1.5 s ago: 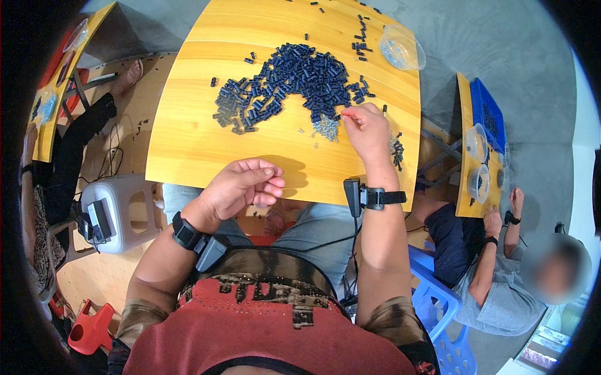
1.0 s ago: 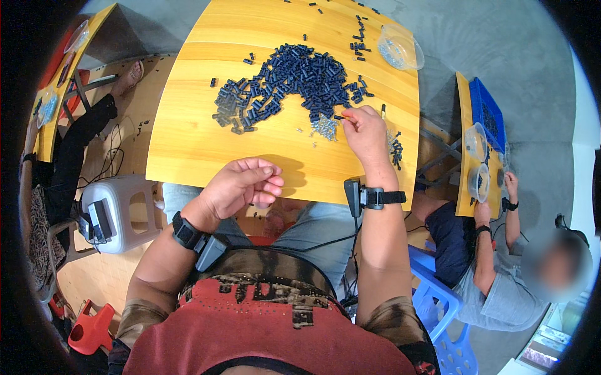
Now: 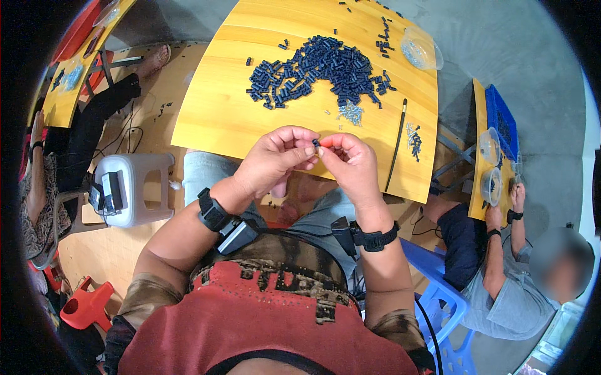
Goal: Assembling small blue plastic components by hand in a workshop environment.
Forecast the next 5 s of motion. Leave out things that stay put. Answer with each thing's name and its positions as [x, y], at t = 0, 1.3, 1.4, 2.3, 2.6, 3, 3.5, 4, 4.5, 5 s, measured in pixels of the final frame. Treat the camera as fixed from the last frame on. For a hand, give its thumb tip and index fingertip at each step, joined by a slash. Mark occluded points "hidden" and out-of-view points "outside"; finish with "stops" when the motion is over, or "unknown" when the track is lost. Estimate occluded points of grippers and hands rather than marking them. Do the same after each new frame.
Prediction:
dark blue plastic sleeve: [316, 143] [314, 159] [314, 159] [296, 137] [292, 132] [293, 132] [322, 167] [326, 173] [325, 173] [316, 164]
tiny silver spring: hidden hidden hidden hidden hidden [338, 117] [339, 145] [328, 167] [328, 170] hidden
left hand: [308, 149]/[313, 141] [305, 159]/[312, 161] [305, 159]/[311, 161] unknown
right hand: [319, 151]/[320, 147] [310, 172]/[315, 157] [310, 171]/[315, 157] [332, 114]/[332, 112] [332, 114]/[334, 113] [337, 129]/[338, 125] [339, 151]/[338, 147] [331, 171]/[331, 166] [330, 173]/[331, 168] [317, 179]/[318, 161]

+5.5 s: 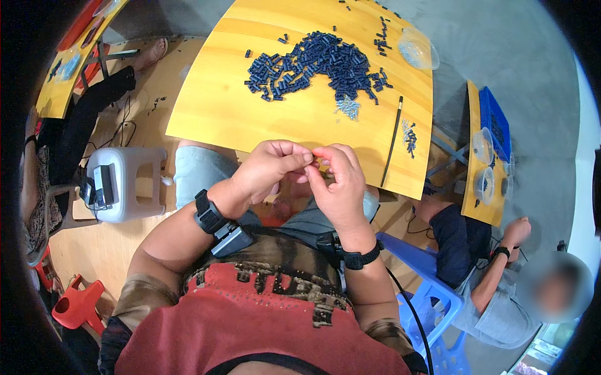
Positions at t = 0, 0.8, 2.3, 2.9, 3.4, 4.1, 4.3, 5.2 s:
dark blue plastic sleeve: [315, 157] [300, 119] [302, 138] [317, 166] [314, 172] [317, 162] [317, 159] [311, 158]
small dark pin: hidden hidden [317, 138] [319, 165] [319, 163] [319, 161] [320, 157] [313, 156]
left hand: [307, 154]/[312, 161] [294, 121]/[298, 124] [295, 140]/[299, 140] [309, 166]/[311, 168] [306, 172]/[309, 175] [306, 166]/[308, 168] [307, 162]/[310, 166] [303, 162]/[309, 162]
right hand: [312, 170]/[319, 154] [375, 134]/[377, 133] [321, 143]/[320, 139] [325, 168]/[323, 161] [324, 175]/[323, 171] [321, 167]/[319, 156] [321, 165]/[320, 154] [320, 158]/[320, 153]

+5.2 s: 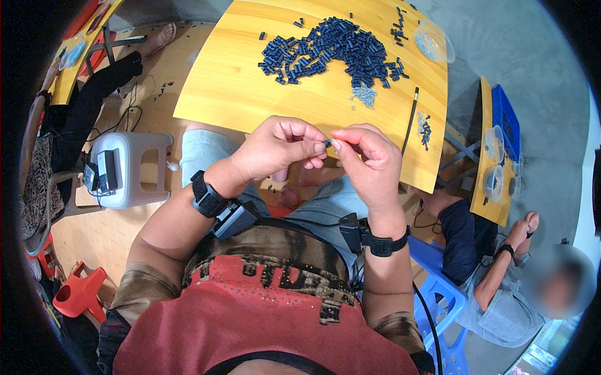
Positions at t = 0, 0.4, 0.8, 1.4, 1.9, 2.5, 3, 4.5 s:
dark blue plastic sleeve: [328, 143] [322, 138] [322, 130] [324, 151] [317, 160] [318, 161] [317, 157] hidden
small dark pin: [330, 142] [324, 136] [323, 127] hidden hidden hidden hidden hidden
left hand: [318, 147]/[325, 147] [317, 141]/[320, 142] [316, 131]/[319, 138] [320, 147]/[325, 155] [312, 158]/[319, 163] [312, 155]/[321, 161] [312, 155]/[320, 160] [323, 162]/[330, 168]
right hand: [337, 143]/[337, 138] [332, 139]/[330, 134] [319, 151]/[326, 127] [324, 160]/[326, 145] [319, 167]/[322, 154] [319, 168]/[325, 163] [318, 164]/[324, 159] [440, 199]/[445, 198]

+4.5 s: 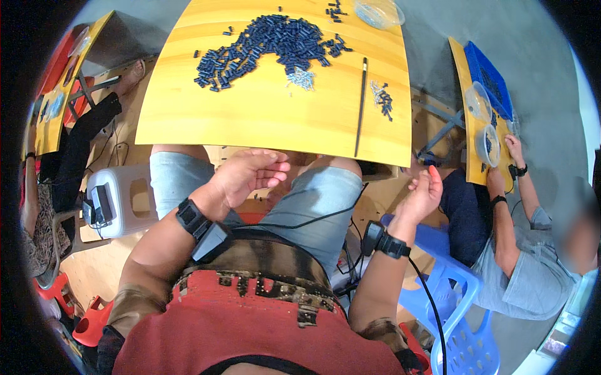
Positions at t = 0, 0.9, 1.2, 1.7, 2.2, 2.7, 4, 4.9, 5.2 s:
dark blue plastic sleeve: hidden hidden [259, 71] [260, 80] [264, 90] [268, 102] [266, 118] [269, 122] [263, 114]
left hand: [272, 156]/[283, 161] [230, 109]/[243, 111] [227, 103]/[239, 102] [231, 107]/[242, 106] [231, 106]/[243, 104] [256, 107]/[261, 101] [257, 118]/[265, 125] [262, 121]/[266, 126] [255, 115]/[261, 120]
right hand: [423, 173]/[429, 170] [273, 90]/[274, 86] [264, 74]/[263, 70] [271, 81]/[268, 79] [270, 92]/[272, 91] [272, 109]/[275, 103] [264, 132]/[267, 114] [272, 134]/[273, 118] [301, 109]/[305, 101]

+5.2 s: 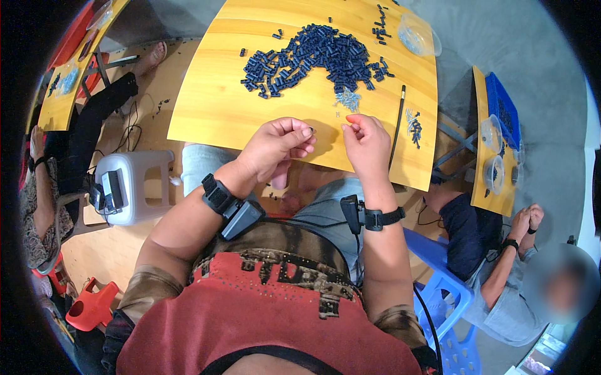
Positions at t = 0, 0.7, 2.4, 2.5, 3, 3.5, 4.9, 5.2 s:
dark blue plastic sleeve: [312, 130] [311, 130] [315, 139] [315, 138] [311, 133] [307, 130] [311, 114] [304, 108]
left hand: [305, 131]/[309, 136] [306, 130]/[308, 134] [310, 142]/[314, 143] [311, 141]/[314, 143] [305, 132]/[310, 136] [300, 129]/[305, 132] [304, 113]/[311, 115] [298, 108]/[304, 110]
right hand: [346, 129]/[350, 122] [341, 120]/[343, 118] [324, 144]/[324, 138] [322, 144]/[323, 138] [314, 143]/[315, 126] [306, 141]/[309, 125] unknown

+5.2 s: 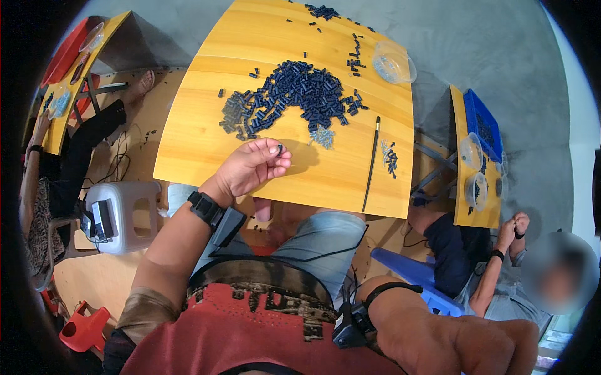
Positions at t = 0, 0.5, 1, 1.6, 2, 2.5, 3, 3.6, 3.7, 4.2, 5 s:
dark blue plastic sleeve: [280, 148] [280, 150] [283, 150] [285, 156] [285, 155] [291, 159] [297, 181] [302, 196] [302, 197] [299, 191] [297, 192]
small dark pin: hidden hidden hidden hidden hidden [329, 143] [312, 174] [306, 188] [307, 190] [303, 189] [300, 188]
left hand: [274, 149]/[280, 150] [274, 149]/[282, 152] [274, 151]/[281, 152] [277, 155]/[283, 158] [278, 154]/[284, 157] [283, 160]/[288, 161] [290, 186]/[293, 186] [296, 200]/[298, 201] [295, 200]/[298, 202] [293, 197]/[295, 197] [289, 193]/[293, 196]
right hand: outside [401, 188]/[400, 176] [355, 126]/[357, 126] [359, 97]/[363, 98] [361, 96]/[365, 97] [330, 151]/[331, 143] [311, 181]/[312, 172] [309, 195]/[309, 185] [309, 197]/[309, 188] [304, 195]/[307, 188] [300, 192]/[303, 185]

